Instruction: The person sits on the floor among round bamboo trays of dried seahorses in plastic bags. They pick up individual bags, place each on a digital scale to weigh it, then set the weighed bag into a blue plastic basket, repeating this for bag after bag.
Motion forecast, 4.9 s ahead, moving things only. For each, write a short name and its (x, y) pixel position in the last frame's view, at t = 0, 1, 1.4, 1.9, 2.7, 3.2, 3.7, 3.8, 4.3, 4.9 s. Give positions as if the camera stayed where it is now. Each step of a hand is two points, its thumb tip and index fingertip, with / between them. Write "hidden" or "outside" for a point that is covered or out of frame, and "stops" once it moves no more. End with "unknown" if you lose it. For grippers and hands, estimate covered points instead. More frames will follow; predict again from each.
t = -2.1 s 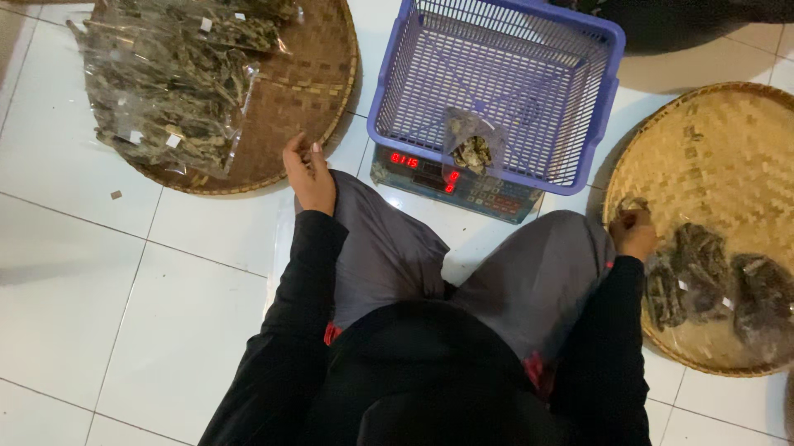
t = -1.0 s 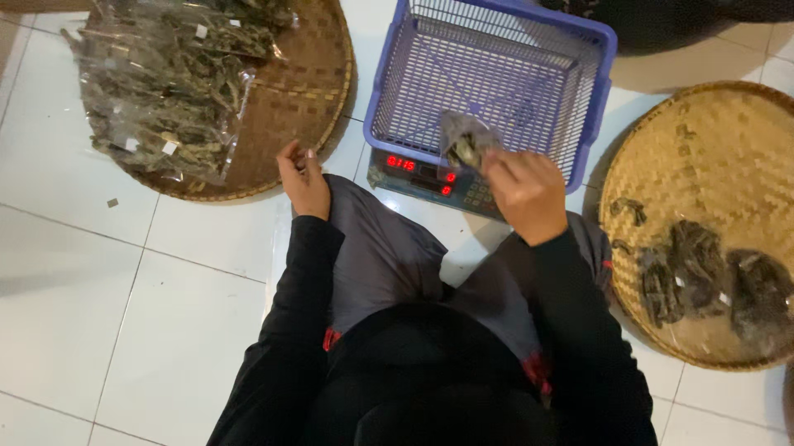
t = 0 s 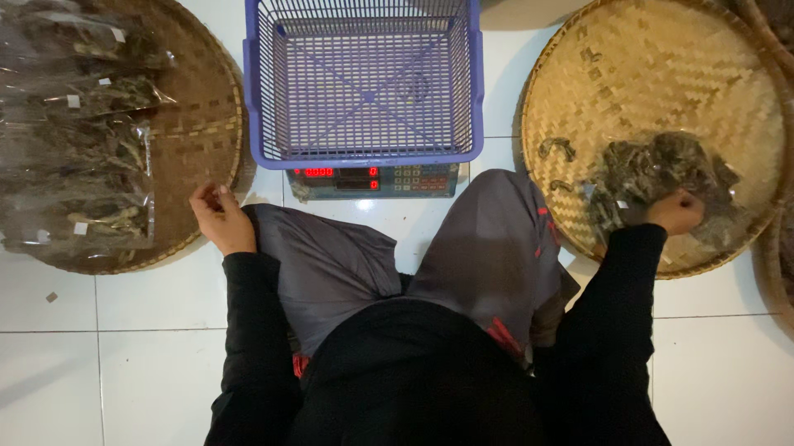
clear bag of dried seahorses: (81, 221) (81, 221) (74, 204) (36, 143) (375, 115) (376, 128) (376, 128) (376, 128) (367, 131) (701, 38)
left hand: (224, 187)/(213, 184) (45, 198)/outside (31, 191)/outside (59, 157)/(46, 156) (372, 167)/(385, 148) (288, 179)/(271, 167) (227, 186)/(212, 181) (226, 185)/(212, 180) (228, 188)/(217, 184) (223, 191)/(215, 188)
right hand: (698, 171)/(694, 179) (518, 156)/(530, 146) (516, 160)/(520, 147) (516, 158)/(522, 150) (519, 163)/(524, 156) (521, 162)/(525, 156) (519, 160)/(528, 150) (492, 164)/(507, 149) (385, 142)/(385, 134) (770, 47)/(757, 51)

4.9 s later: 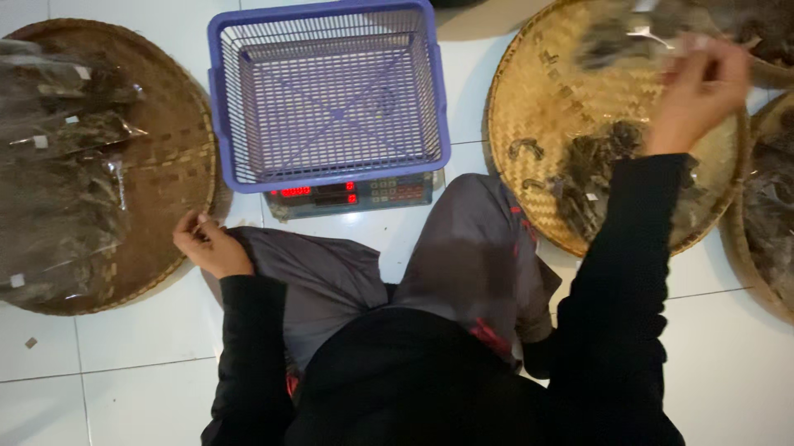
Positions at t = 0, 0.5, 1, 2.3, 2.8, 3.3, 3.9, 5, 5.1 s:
clear bag of dried seahorses: (645, 35) (697, 149) (665, 117) stops
clear bag of dried seahorses: hidden hidden hidden (27, 50) outside (360, 114) (347, 143) stops
left hand: (202, 217)/(194, 214) (209, 208)/(200, 207) (191, 207)/(183, 204) (42, 47)/(37, 51) (101, 37)/(97, 18) (334, 155)/(347, 139) (317, 197)/(302, 173) (198, 212)/(180, 209) (200, 212)/(183, 209)
right hand: (705, 39)/(694, 44) (771, 121)/(765, 121) (662, 143)/(673, 137) (524, 161)/(526, 158) (525, 163)/(527, 160) (530, 169)/(533, 165) (534, 167)/(535, 165) (521, 178)/(531, 166) (523, 179)/(532, 167)

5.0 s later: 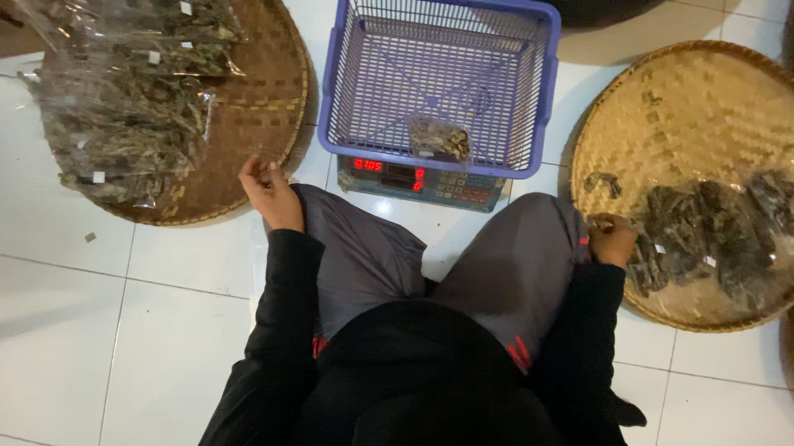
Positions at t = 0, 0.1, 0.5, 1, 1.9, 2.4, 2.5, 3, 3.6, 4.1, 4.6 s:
loose dried seahorse: (603, 182) (603, 182) (603, 182) (603, 182) (603, 182) hidden hidden hidden (606, 190) (619, 188) (609, 180)
small dried seahorse piece: (600, 224) (599, 223) (628, 192) hidden hidden hidden hidden hidden hidden hidden hidden
right hand: (586, 216)/(599, 207) (588, 218)/(600, 209) (621, 194)/(627, 188) (473, 165)/(483, 147) (594, 184)/(600, 175) (620, 177)/(634, 172) (612, 174)/(623, 168) (527, 151)/(540, 134) (593, 190)/(609, 177) (613, 180)/(618, 184) (607, 182)/(614, 175)

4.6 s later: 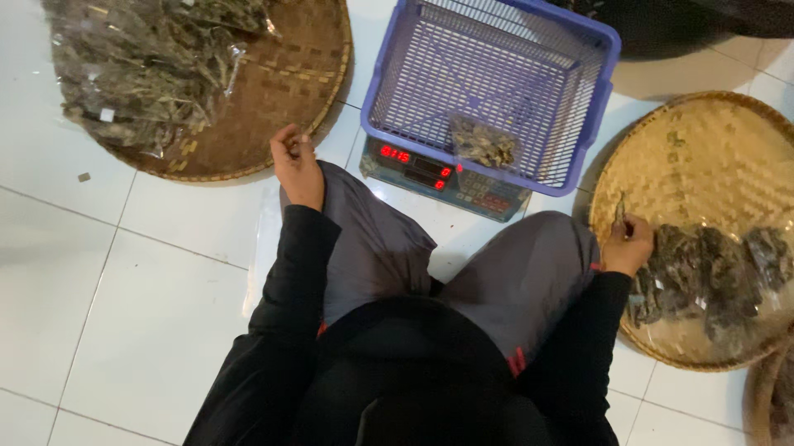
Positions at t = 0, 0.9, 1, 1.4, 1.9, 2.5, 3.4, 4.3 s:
clear bag of dried seahorses: (481, 142) (481, 142) (481, 142) (481, 142) (481, 142) (481, 142) (746, 235) (743, 325)
loose dried seahorse: (620, 213) (601, 220) (602, 219) (603, 213) (606, 210) (603, 211) stops
right hand: (619, 215)/(627, 209) (597, 217)/(606, 215) (594, 216)/(607, 216) (598, 209)/(610, 205) (606, 213)/(617, 201) (526, 199)/(532, 174) outside (755, 396)/(743, 396)

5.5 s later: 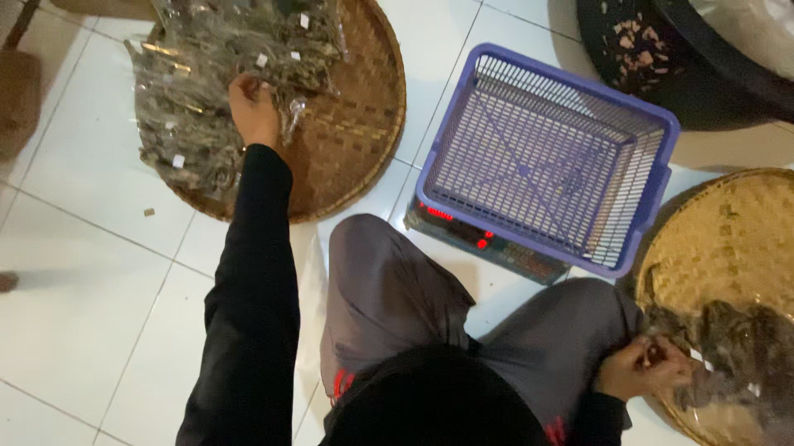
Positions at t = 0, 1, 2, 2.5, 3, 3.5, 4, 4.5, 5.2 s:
clear bag of dried seahorses: hidden outside (541, 207) (521, 219) stops
loose dried seahorse: (650, 282) (650, 282) (650, 282) (650, 282) (653, 280) (691, 279) (496, 319) (493, 320) (420, 246)
left hand: (264, 73)/(243, 58) outside (524, 241)/(525, 230) (441, 229)/(435, 200) (342, 200)/(332, 189) (354, 199)/(346, 190) (489, 336)/(500, 314) (483, 332)/(481, 322) (422, 259)/(413, 259)
right hand: (646, 340)/(653, 343) (629, 330)/(634, 332) (630, 336)/(638, 336) (653, 342)/(658, 343) (656, 274)/(680, 264) (684, 288)/(692, 282) (520, 351)/(522, 342) (515, 333)/(518, 328) (542, 263)/(549, 252)

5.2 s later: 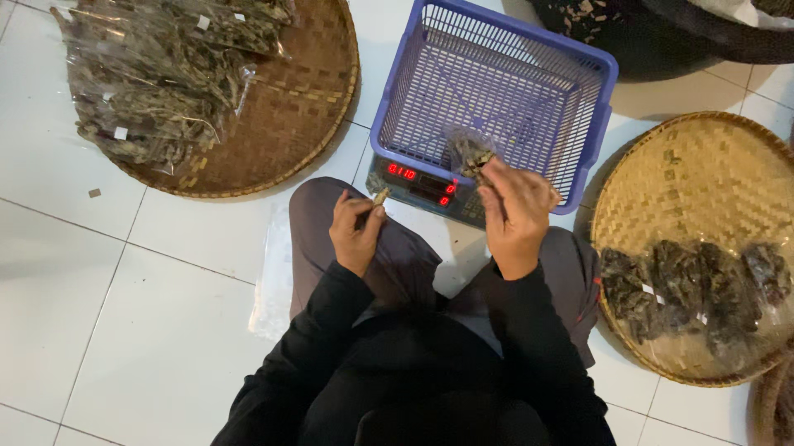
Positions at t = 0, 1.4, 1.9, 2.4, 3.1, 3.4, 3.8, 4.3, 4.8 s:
clear bag of dried seahorses: (470, 154) (470, 163) (651, 158) (634, 258) (636, 250) stops
clear bag of dried seahorses: hidden hidden hidden (189, 41) (189, 41) (189, 41) (187, 31) (210, 48) (422, 39)
loose dried seahorse: (380, 198) (451, 255) (448, 252) (435, 228) (279, 131) (281, 131) (281, 131) (281, 131) hidden
left hand: (381, 208)/(372, 209) (442, 262)/(438, 256) (441, 260)/(433, 255) (428, 237)/(420, 233) (291, 120)/(278, 126) (247, 67)/(225, 58) (201, 5)/(190, 1) (213, 18)/(210, 9) (387, 2)/outside
right hand: (491, 188)/(495, 175) (491, 192)/(490, 181) (714, 203)/(707, 200) (674, 279)/(668, 271) (640, 275)/(659, 282) (640, 271)/(657, 272) (641, 276)/(656, 273) (641, 271)/(656, 272) (638, 274)/(648, 276)

